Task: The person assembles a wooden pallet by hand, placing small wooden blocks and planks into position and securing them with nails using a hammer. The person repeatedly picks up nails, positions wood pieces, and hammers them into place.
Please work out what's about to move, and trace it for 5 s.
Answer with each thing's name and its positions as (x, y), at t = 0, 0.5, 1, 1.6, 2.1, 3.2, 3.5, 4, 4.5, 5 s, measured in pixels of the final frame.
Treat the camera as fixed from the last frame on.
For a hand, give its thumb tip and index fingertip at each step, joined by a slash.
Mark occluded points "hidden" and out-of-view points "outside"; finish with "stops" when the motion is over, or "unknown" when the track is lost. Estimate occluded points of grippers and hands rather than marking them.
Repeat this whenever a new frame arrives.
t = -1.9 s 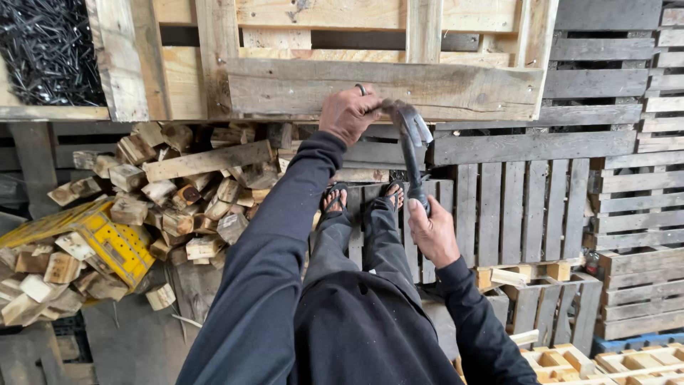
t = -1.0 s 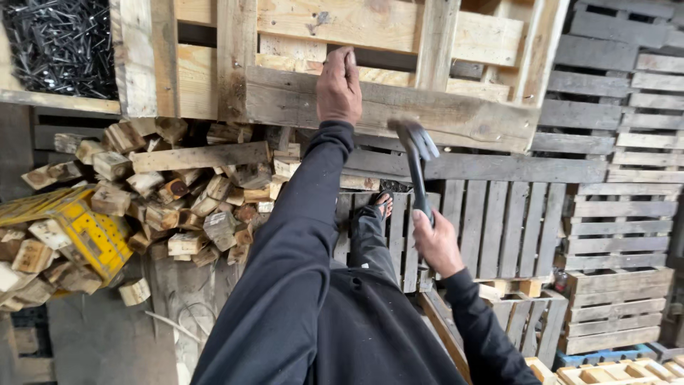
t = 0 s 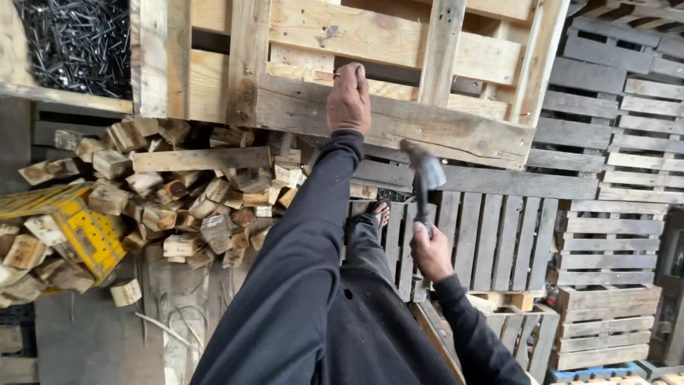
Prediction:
claw hammer with black handle: (422, 195) (415, 194) (419, 107) (425, 43) stops
weathered grey-brown plank: (393, 122) (393, 126) (381, 118) (384, 130) (367, 117) (331, 108) (333, 107) (370, 113) (389, 119) (393, 121)
left hand: (360, 67)/(357, 66) (361, 76)/(358, 74) (329, 71)/(325, 67) (253, 115)/(241, 114) (271, 115)/(262, 121) (274, 117)/(252, 106) (274, 118)/(262, 111) (269, 106)/(236, 67) (271, 131)/(270, 57) (263, 130)/(270, 65)
right hand: (419, 220)/(415, 232) (414, 228)/(412, 239) (438, 147)/(447, 145) (359, 83)/(341, 69) (300, 87)/(256, 69) (309, 103)/(280, 90) (315, 106)/(276, 89) (332, 70)/(311, 59) (332, 161)/(341, 127) (330, 135)/(315, 122)

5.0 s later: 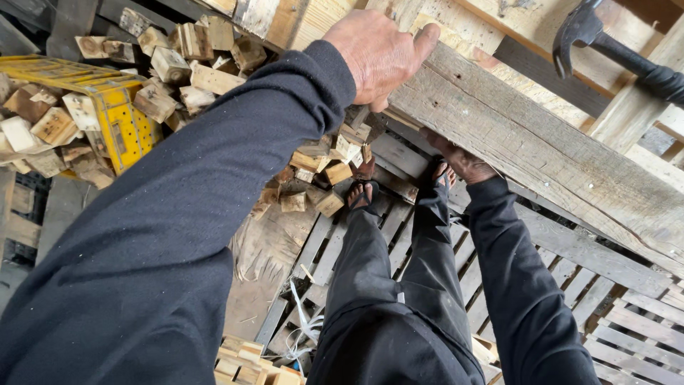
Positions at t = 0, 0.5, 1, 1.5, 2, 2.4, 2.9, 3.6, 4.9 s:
claw hammer with black handle: (631, 60) (631, 60) (631, 60) (631, 60) (631, 60) (631, 60) (631, 60) (631, 60) (612, 51)
weathered grey-brown plank: (545, 152) (546, 157) (541, 155) (542, 150) (544, 152) (543, 151) (544, 158) (557, 151) (548, 123)
left hand: (376, 103)/(430, 20) (374, 99)/(419, 23) (373, 102)/(425, 17) (402, 77)/(386, 57) (409, 78)/(395, 68) (410, 76)/(390, 72) (400, 82)/(393, 70) (406, 70)/(380, 71) (408, 38)/(390, 64)
right hand: (433, 133)/(426, 111) (459, 120)/(425, 114) (446, 120)/(423, 110) (482, 104)/(442, 93) (423, 127)/(425, 106) (417, 128)/(429, 101) (418, 131)/(429, 104) (490, 212)/(487, 191) (657, 84)/(618, 105)

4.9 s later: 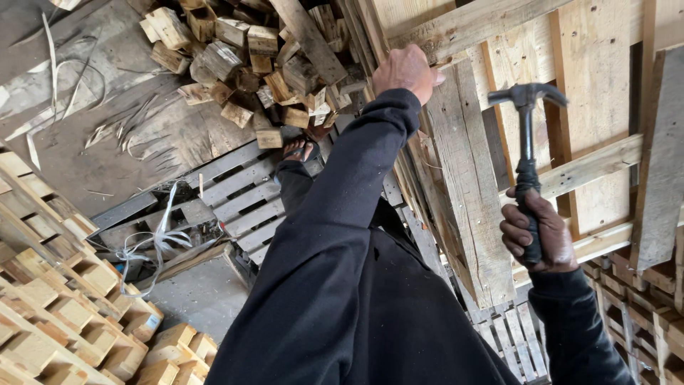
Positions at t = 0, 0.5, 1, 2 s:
claw hammer with black handle: (527, 166) (496, 181) (462, 166) (457, 174)
weathered grey-brown plank: (470, 187) (460, 180) (451, 171) (451, 171)
left hand: (441, 74)/(419, 80) (437, 76)/(416, 86) (373, 60)/(393, 84) (415, 110)/(413, 112)
right hand: (533, 195)/(511, 195) (499, 218)/(481, 215) (467, 207)/(461, 203) (463, 211)/(457, 208)

